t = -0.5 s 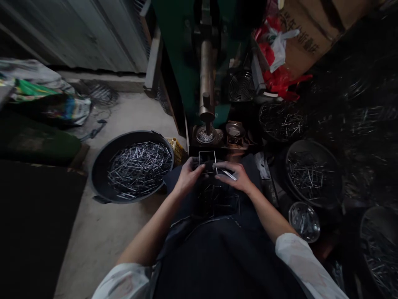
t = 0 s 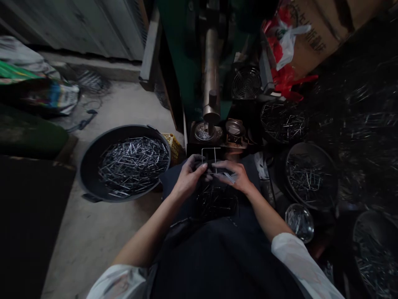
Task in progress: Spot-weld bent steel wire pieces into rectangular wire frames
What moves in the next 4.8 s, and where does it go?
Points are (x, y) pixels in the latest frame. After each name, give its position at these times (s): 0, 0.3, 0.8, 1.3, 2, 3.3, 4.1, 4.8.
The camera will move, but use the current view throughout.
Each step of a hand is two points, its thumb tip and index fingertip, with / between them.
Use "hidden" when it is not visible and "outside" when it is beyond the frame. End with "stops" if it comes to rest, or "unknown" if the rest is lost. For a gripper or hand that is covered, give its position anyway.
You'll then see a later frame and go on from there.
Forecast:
bent steel wire frame: (209, 159) (208, 160) (205, 153) (203, 148) (201, 130) hidden hidden hidden
bent steel wire frame: hidden hidden hidden hidden hidden hidden (195, 181) (172, 177)
bunch of short straight steel rods: (229, 176) (227, 176) (224, 169) (223, 164) (226, 144) (250, 159) (248, 162) (236, 170)
left hand: (209, 164)/(205, 160) (209, 165)/(204, 161) (205, 157)/(202, 155) (203, 153)/(201, 151) (202, 134)/(199, 132) (150, 164)/(141, 158) (197, 180)/(195, 183) (178, 184)/(175, 189)
right hand: (216, 177)/(213, 167) (216, 177)/(212, 168) (213, 172)/(209, 161) (212, 167)/(208, 157) (212, 144)/(217, 146) (240, 163)/(245, 160) (237, 164)/(242, 164) (227, 170)/(226, 170)

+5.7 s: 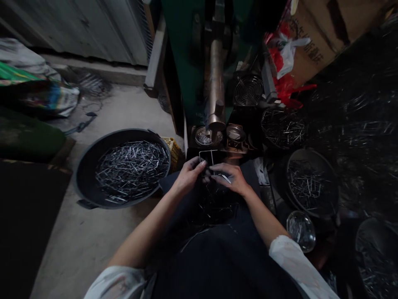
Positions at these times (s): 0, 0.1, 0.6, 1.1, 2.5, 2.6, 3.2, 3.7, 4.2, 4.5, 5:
bent steel wire frame: (206, 160) (206, 159) (207, 158) (207, 158) (203, 131) (203, 129) (142, 149) hidden hidden hidden hidden
bent steel wire frame: hidden hidden hidden hidden hidden hidden hidden hidden hidden (192, 175) (209, 164)
bunch of short straight steel rods: (225, 178) (226, 177) (225, 174) (226, 173) (231, 144) (231, 143) (247, 168) (246, 167) (247, 166) (247, 166) (226, 180)
left hand: (210, 162)/(206, 166) (210, 161)/(206, 166) (210, 158)/(207, 163) (209, 158)/(206, 163) (206, 130)/(205, 134) (206, 129)/(204, 133) (151, 147)/(148, 153) (197, 232)/(195, 236) (187, 227)/(190, 228) (182, 190)/(185, 188) (208, 171)/(206, 167)
right hand: (214, 178)/(209, 169) (214, 177)/(210, 169) (215, 175)/(211, 167) (215, 176)/(211, 167) (217, 141)/(218, 145) (217, 140)/(217, 144) (237, 168)/(238, 164) (237, 166)/(239, 164) (238, 169)/(244, 164) (238, 168)/(242, 170) (214, 181)/(211, 169)

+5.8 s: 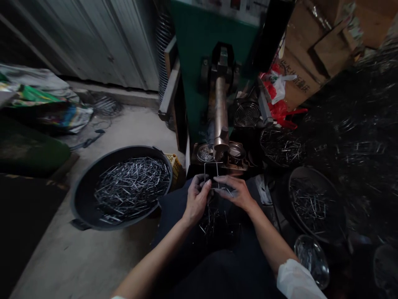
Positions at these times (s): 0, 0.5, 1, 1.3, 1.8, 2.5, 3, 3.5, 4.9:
bent steel wire frame: (211, 174) (211, 173) (208, 158) (207, 150) (197, 155) hidden hidden hidden hidden
bent steel wire frame: hidden hidden hidden hidden hidden hidden (195, 208) (189, 217) (212, 178)
bunch of short straight steel rods: (228, 189) (226, 187) (232, 168) (231, 161) (241, 173) (250, 185) (250, 184) (243, 185) hidden
left hand: (211, 180)/(209, 179) (211, 178)/(208, 177) (211, 163)/(208, 165) (211, 155)/(207, 158) (197, 161)/(193, 165) (205, 242)/(201, 244) (191, 217)/(194, 209) (176, 224)/(177, 225) (213, 188)/(209, 183)
right hand: (217, 192)/(214, 180) (216, 189)/(213, 178) (220, 169)/(222, 170) (220, 159)/(220, 162) (231, 175)/(232, 173) (242, 185)/(244, 181) (242, 185)/(242, 182) (236, 187)/(238, 181) (217, 196)/(215, 180)

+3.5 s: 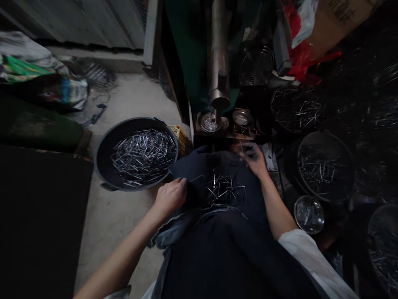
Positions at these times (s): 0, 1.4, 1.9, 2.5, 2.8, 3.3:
bent steel wire frame: (195, 180) (214, 144) (212, 142) (212, 140) (212, 138) (207, 118)
left hand: (184, 186)/(184, 187) (214, 153)/(211, 149) (213, 151)/(210, 148) (214, 149)/(210, 145) (213, 146)/(209, 143) (212, 122)/(207, 121)
right hand: (239, 153)/(243, 147) (220, 161)/(217, 145) (220, 159)/(216, 144) (219, 157)/(216, 141) (219, 154)/(216, 139) (224, 127)/(226, 131)

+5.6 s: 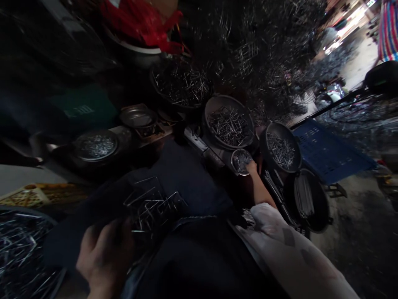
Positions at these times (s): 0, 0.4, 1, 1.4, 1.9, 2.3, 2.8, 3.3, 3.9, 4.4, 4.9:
bent steel wire frame: hidden hidden (83, 204) (68, 201) (50, 200) (36, 199) (29, 196) outside outside hidden hidden
bunch of short straight steel rods: (244, 161) (243, 164) (134, 204) (123, 202) (111, 197) (104, 194) (97, 189) (87, 155) (83, 145) (167, 152) (166, 152)
left hand: (128, 221)/(128, 217) (121, 212)/(114, 216) (95, 215)/(93, 210) (80, 213)/(78, 208) (61, 212)/(60, 206) (43, 212)/(49, 206) (39, 208)/(42, 202) outside outside outside (138, 212)/(139, 217)
right hand: (242, 164)/(245, 163) (239, 162)/(241, 161) (117, 217)/(100, 209) (109, 212)/(80, 207) (97, 209)/(65, 203) (87, 208)/(53, 200) (80, 205)/(49, 197) (50, 168)/(67, 165) (58, 160)/(66, 156) (159, 165)/(167, 159) (158, 164)/(166, 159)

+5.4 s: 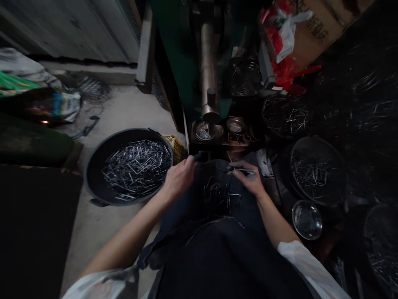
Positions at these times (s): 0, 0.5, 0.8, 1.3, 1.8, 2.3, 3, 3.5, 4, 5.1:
bent steel wire frame: (199, 162) (208, 158) (208, 153) (206, 149) (206, 146) (200, 124) (137, 155) hidden hidden hidden
bent steel wire frame: hidden hidden hidden hidden hidden hidden hidden hidden (208, 164) (205, 150)
bunch of short straight steel rods: (245, 171) (225, 176) (226, 172) (226, 166) (226, 162) (230, 135) (254, 158) (254, 161) (232, 178) (225, 165)
left hand: (194, 166)/(196, 167) (209, 165)/(208, 163) (209, 161)/(207, 158) (207, 156)/(205, 152) (207, 151)/(205, 148) (202, 128)/(200, 126) (140, 150)/(138, 154) (216, 178)/(215, 184) (207, 171)/(206, 166) (206, 157)/(203, 150)
right hand: (232, 172)/(230, 167) (216, 176)/(210, 168) (216, 172)/(210, 164) (215, 167)/(209, 159) (214, 161)/(211, 152) (218, 134)/(219, 137) (246, 163)/(247, 161) (246, 165)/(252, 164) (223, 180)/(220, 170) (215, 167)/(208, 157)

